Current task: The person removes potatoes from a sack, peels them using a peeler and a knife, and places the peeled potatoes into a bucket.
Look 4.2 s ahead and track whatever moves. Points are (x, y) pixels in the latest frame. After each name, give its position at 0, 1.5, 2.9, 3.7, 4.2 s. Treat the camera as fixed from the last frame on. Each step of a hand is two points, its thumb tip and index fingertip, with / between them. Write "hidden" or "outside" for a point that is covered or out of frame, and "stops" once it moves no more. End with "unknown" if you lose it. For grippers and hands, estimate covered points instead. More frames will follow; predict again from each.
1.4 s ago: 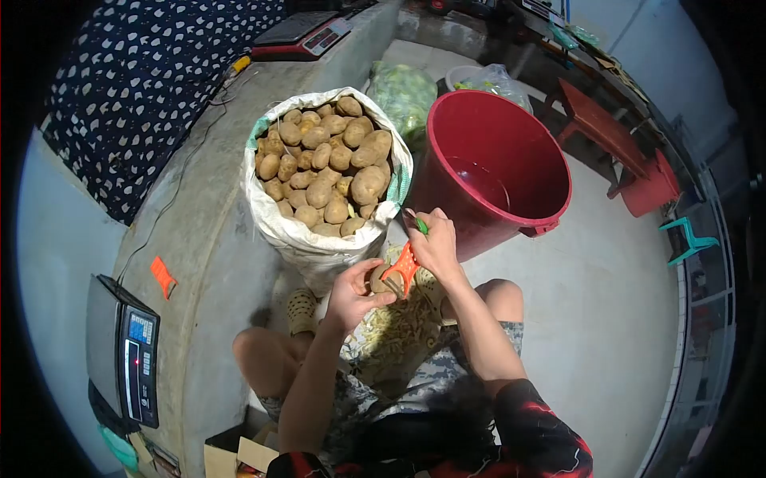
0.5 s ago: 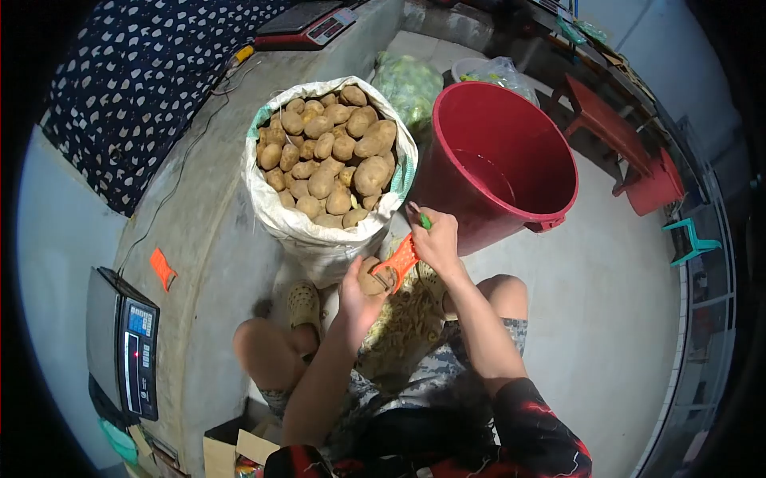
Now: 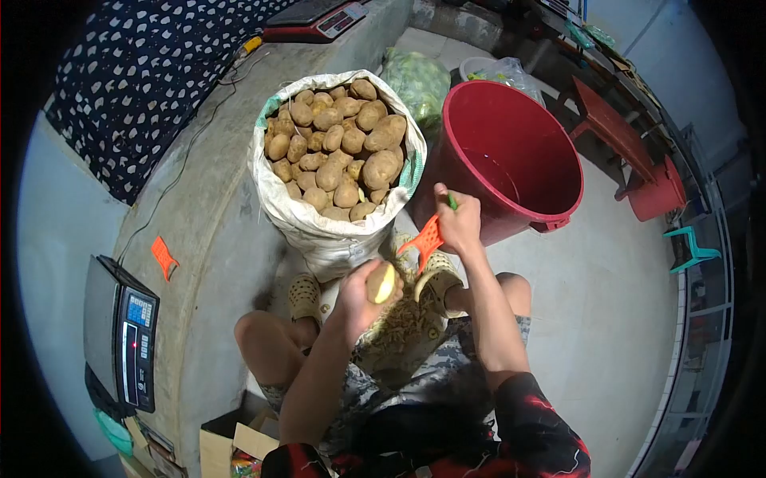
potato: (381, 282) (388, 285) (388, 292) (388, 297) (391, 299)
orange peeler: (424, 243) (404, 265) (413, 251) (412, 262) (426, 241)
green-handled knife: (450, 200) (420, 214) (440, 205) (436, 216) (456, 198)
right hand: (436, 185)/(447, 212) (409, 206)/(418, 225) (430, 195)/(432, 206) (424, 203)/(430, 215) (442, 197)/(439, 197)

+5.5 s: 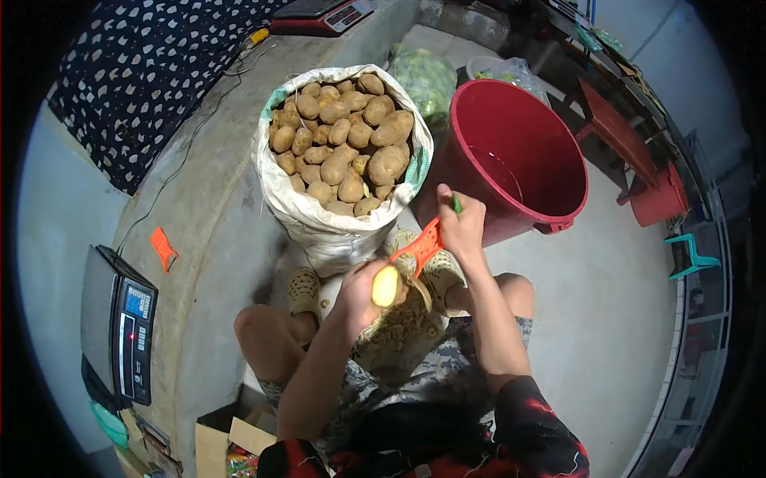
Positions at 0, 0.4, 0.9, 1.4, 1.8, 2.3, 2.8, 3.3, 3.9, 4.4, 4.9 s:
potato: (387, 287) (389, 291) (386, 285) (375, 272) (382, 278) (371, 268) (384, 278) (377, 270) (384, 274) stops
orange peeler: (421, 247) (430, 238) (417, 257) (414, 256) (423, 250) (422, 247) (435, 236) (423, 241) (415, 249) (412, 257) (412, 259)
green-handled knife: (456, 202) (466, 195) (449, 210) (453, 215) (463, 205) (455, 203) (477, 194) (464, 197) (452, 198) (447, 204) (451, 207)
left hand: (387, 260)/(397, 262) (391, 262)/(399, 267) (386, 258)/(395, 263) (361, 249)/(378, 250) (382, 252)/(395, 259) (358, 246)/(376, 253) (381, 254)/(392, 260) (366, 251)/(378, 257) (368, 260)/(380, 262) (364, 256)/(377, 260) (362, 257)/(377, 259)
right hand: (441, 193)/(447, 215) (451, 199)/(451, 204) (435, 201)/(444, 220) (436, 203)/(440, 215) (445, 193)/(447, 210) (442, 189)/(452, 211) (458, 194)/(456, 198) (448, 184)/(454, 210) (438, 191)/(443, 216) (429, 195)/(439, 221) (430, 195)/(436, 221)

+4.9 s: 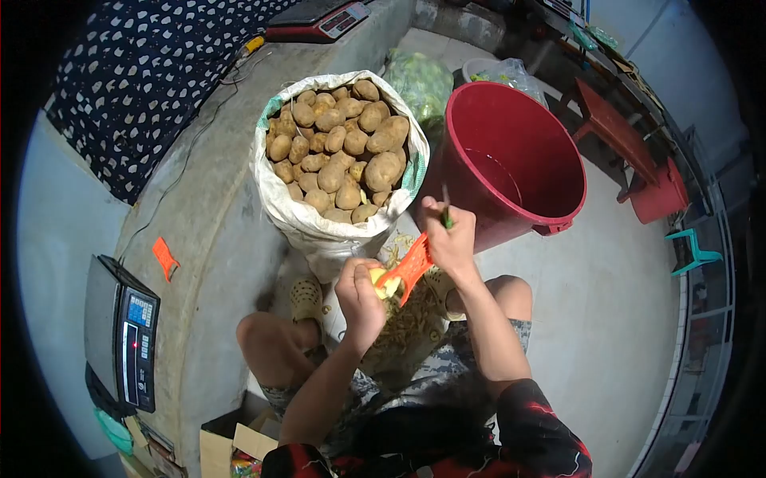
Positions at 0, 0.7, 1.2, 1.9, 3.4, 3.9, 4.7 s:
potato: (382, 283) (376, 285) (365, 273) (379, 284) (377, 285) (383, 287) (347, 244)
orange peeler: (409, 265) (425, 247) (406, 259) (419, 245) (403, 273) (422, 242) (409, 273)
green-handled knife: (446, 213) (461, 198) (447, 208) (451, 197) (448, 227) (460, 198) (427, 217)
left hand: (360, 265)/(374, 266) (357, 262)/(373, 262) (348, 255)/(364, 259) (357, 266)/(377, 268) (356, 268)/(376, 269) (364, 270)/(384, 275) (324, 241)/(339, 226)
right hand: (425, 201)/(432, 226) (447, 191)/(452, 213) (428, 198)/(435, 225) (438, 195)/(442, 214) (428, 205)/(436, 236) (441, 194)/(443, 213) (417, 219)/(426, 230)

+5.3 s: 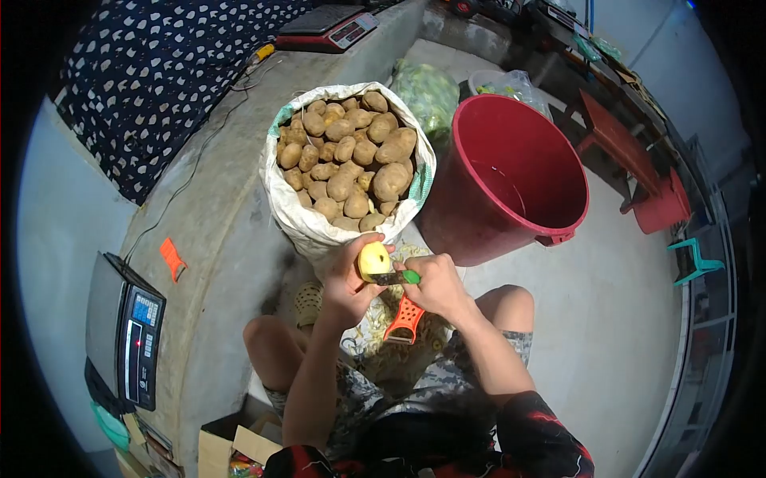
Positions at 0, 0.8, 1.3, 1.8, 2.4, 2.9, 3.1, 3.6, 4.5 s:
potato: (375, 262) (379, 264) (377, 264) (376, 266) (379, 269) (406, 291) (399, 278) (397, 283) (403, 283)
orange peeler: (405, 319) (403, 313) (404, 314) (408, 304) (429, 272) (443, 248) (441, 255) (437, 263) (442, 247)
green-handled knife: (396, 277) (395, 282) (398, 278) (405, 265) (458, 221) (481, 197) (481, 201) (484, 206) (484, 199)
left hand: (387, 282)/(380, 238) (393, 287)/(374, 248) (391, 290)/(373, 250) (388, 288)/(369, 246) (390, 291)/(372, 249) (412, 319)/(409, 273) (406, 304)/(398, 261) stops
right hand: (406, 274)/(409, 272) (401, 269)/(412, 273) (402, 266)/(413, 271) (409, 260)/(416, 259) (440, 222)/(447, 238) (464, 195)/(468, 218) (459, 199)/(464, 225) (458, 201)/(463, 228) (465, 193)/(469, 219)

